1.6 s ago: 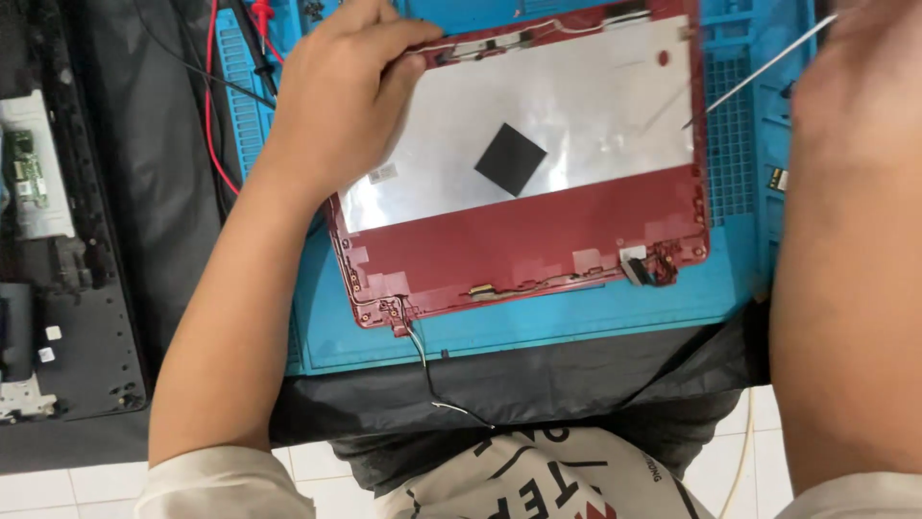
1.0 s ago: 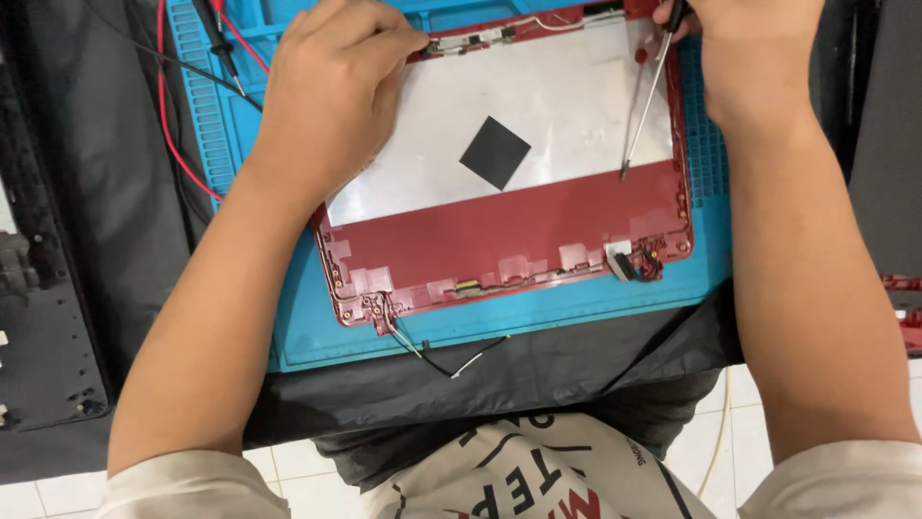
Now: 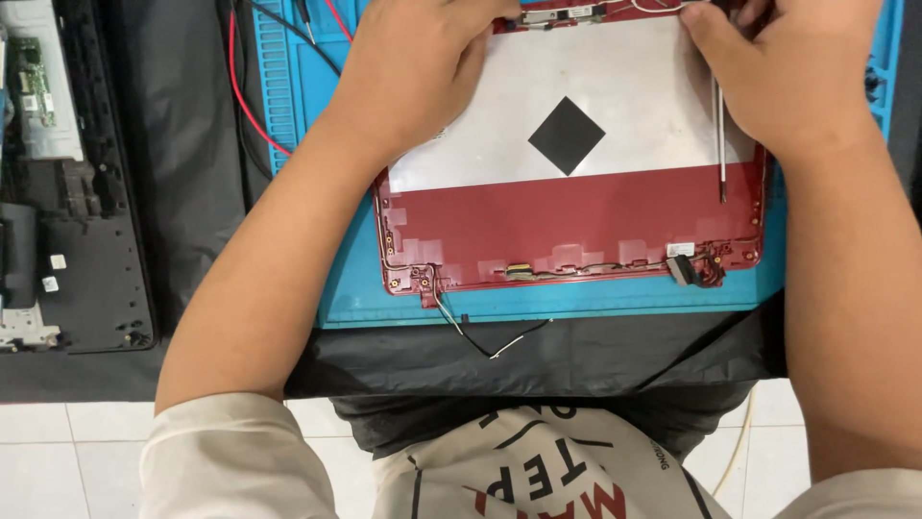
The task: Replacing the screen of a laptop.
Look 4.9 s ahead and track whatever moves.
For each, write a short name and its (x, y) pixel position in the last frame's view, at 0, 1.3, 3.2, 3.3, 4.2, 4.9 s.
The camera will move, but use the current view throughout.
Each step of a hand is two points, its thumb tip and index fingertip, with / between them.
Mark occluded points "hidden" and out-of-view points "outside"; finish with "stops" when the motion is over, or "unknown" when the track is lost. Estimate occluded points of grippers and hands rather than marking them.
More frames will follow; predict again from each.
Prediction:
red laptop lid cover: (569, 148) (592, 158) (593, 221) stops
dark-handled screwdriver: (717, 94) (757, 25) (757, 25) (757, 25) outside (845, 2)
black laptop screen panel: hidden hidden hidden (786, 76) (488, 153) (549, 120)
left hand: (474, 35)/(499, 15) (503, 40)/(517, 7) outside outside (350, 36)/(380, 29) (396, 58)/(415, 33)
right hand: (718, 28)/(739, 34) (853, 114)/outside unknown

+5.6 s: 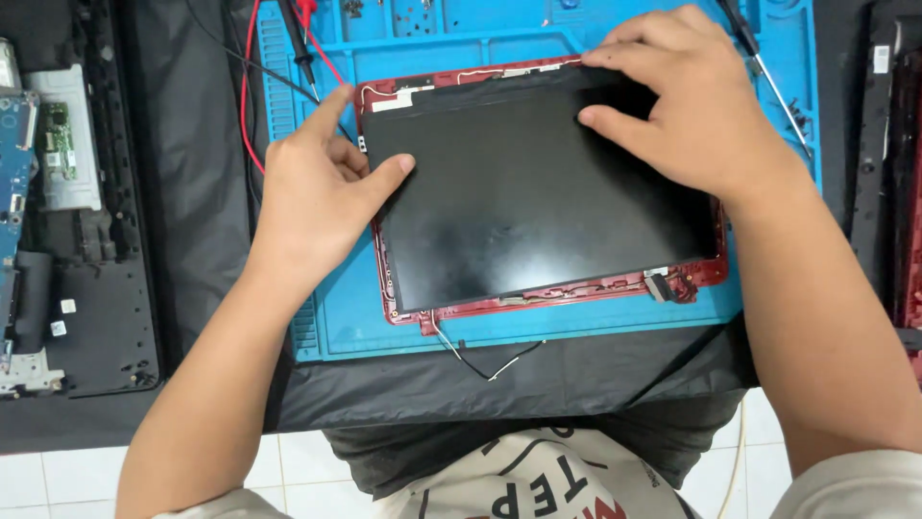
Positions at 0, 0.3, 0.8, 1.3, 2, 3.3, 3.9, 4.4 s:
black laptop screen panel: (540, 190) (545, 181) (569, 126) (563, 51) (528, 168) (550, 168) (549, 179) (549, 180)
left hand: (403, 162)/(362, 97) (400, 168)/(367, 88) (372, 124)/(360, 63) (477, 210)/(431, 97) (369, 155)/(390, 95) (392, 184)/(375, 90) (395, 186)/(370, 121) (374, 155)/(361, 125)
right hand: (597, 119)/(598, 69) (621, 113)/(625, 62) (674, 78)/(684, 27) (699, 5)/outside (753, 62)/(709, 56) (709, 123)/(722, 118) (695, 151)/(723, 98) (687, 177)/(702, 75)

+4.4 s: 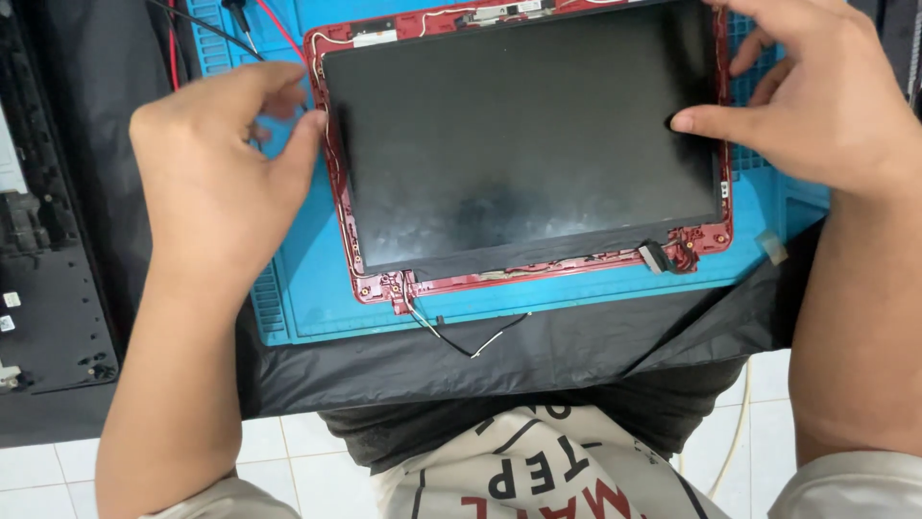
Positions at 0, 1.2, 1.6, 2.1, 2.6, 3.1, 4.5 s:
left hand: (318, 118)/(297, 82) (413, 191)/(382, 113) (395, 160)/(365, 90) (375, 124)/(338, 44) (394, 133)/(348, 47) (398, 136)/(363, 37) (344, 103)/(318, 48)
right hand: (685, 125)/outside (679, 139)/(689, 62) (641, 140)/(656, 46) (635, 133)/(644, 53) (437, 26)/outside (424, 34)/(421, 8) (438, 26)/outside

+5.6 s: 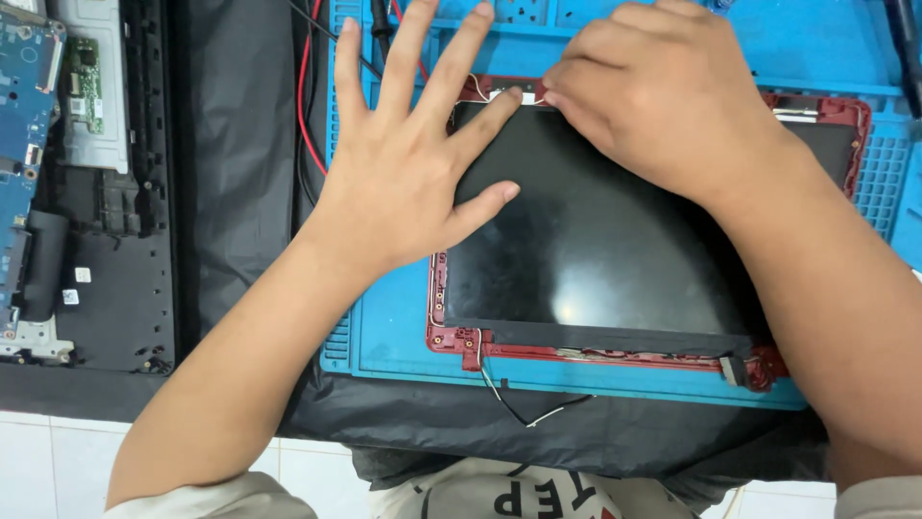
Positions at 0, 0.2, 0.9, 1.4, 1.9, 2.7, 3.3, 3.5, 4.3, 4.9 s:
left hand: (509, 192)/(505, 103) (511, 193)/(510, 104) (448, 125)/(472, 74) (450, 126)/(464, 68) (484, 162)/(497, 98) (483, 168)/(498, 83) (452, 142)/(463, 87) (456, 139)/(465, 81) (470, 147)/(476, 86) (467, 144)/(455, 89)
right hand: (567, 103)/(574, 92) (559, 104)/(573, 94) (574, 111)/(563, 93) (546, 103)/(559, 92) (544, 93)/(550, 84) (559, 96)/(541, 95) (537, 132)/(517, 113) (536, 136)/(517, 115) (536, 133)/(513, 102) (536, 155)/(513, 107)

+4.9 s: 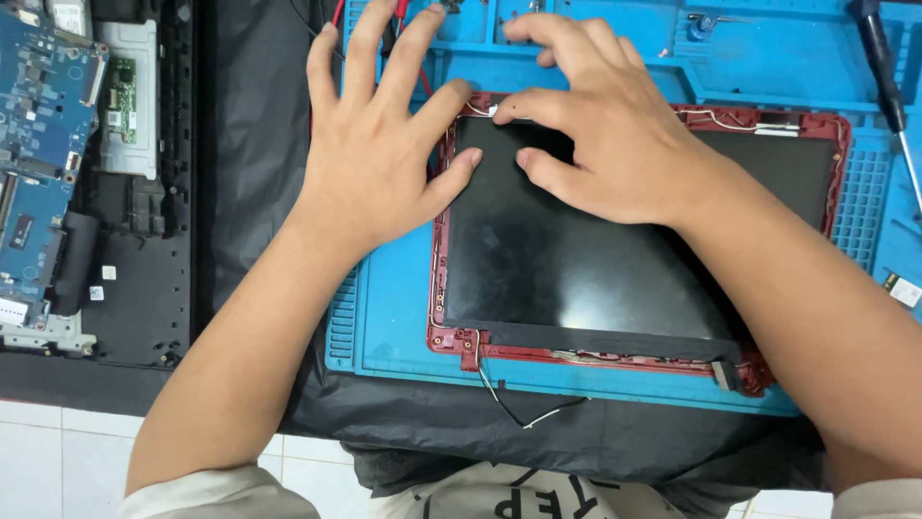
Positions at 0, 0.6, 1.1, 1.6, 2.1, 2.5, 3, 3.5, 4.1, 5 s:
left hand: (465, 156)/(453, 106) (475, 172)/(462, 122) (476, 178)/(469, 116) (479, 189)/(462, 122) (409, 133)/(418, 51) (415, 116)/(391, 24) (432, 130)/(440, 68) (468, 122)/(477, 97) (459, 109)/(459, 101) (439, 139)/(448, 102)
right hand: (529, 166)/(506, 121) (529, 154)/(518, 120) (530, 156)/(524, 122) (529, 159)/(528, 120) (533, 149)/(529, 120) (534, 143)/(535, 121) (534, 141)/(537, 122) (531, 143)/(531, 121) (522, 149)/(506, 120) (518, 155)/(503, 116)

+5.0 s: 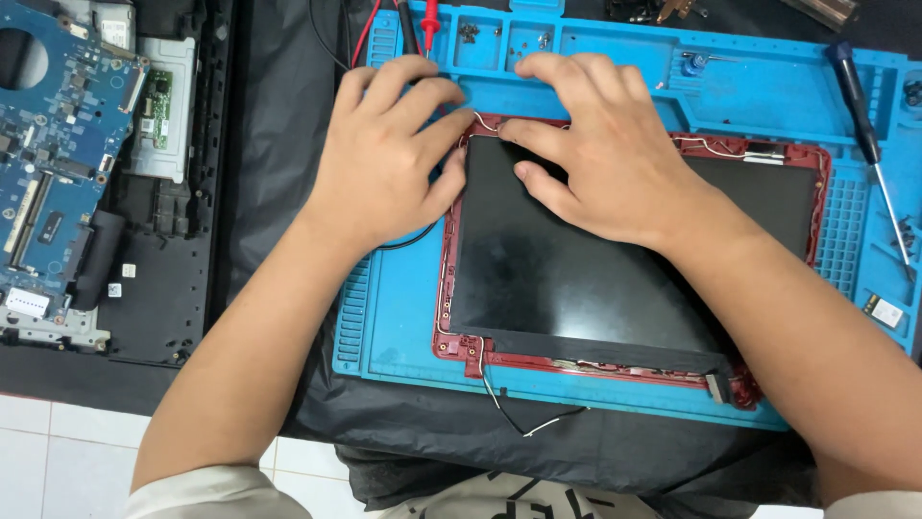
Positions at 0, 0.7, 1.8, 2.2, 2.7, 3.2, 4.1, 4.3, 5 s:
left hand: (452, 155)/(462, 121) (451, 155)/(460, 115) (445, 161)/(454, 132) (447, 155)/(448, 136) (447, 159)/(455, 129) (447, 165)/(460, 126) (448, 164)/(463, 137) (447, 167)/(462, 138) (445, 166)/(466, 129)
right hand: (524, 173)/(512, 135) (523, 175)/(495, 125) (509, 187)/(484, 121) (520, 185)/(497, 124) (514, 188)/(493, 132) (526, 177)/(511, 136) (539, 143)/(531, 128) (542, 136)/(541, 121) (556, 136)/(543, 133)

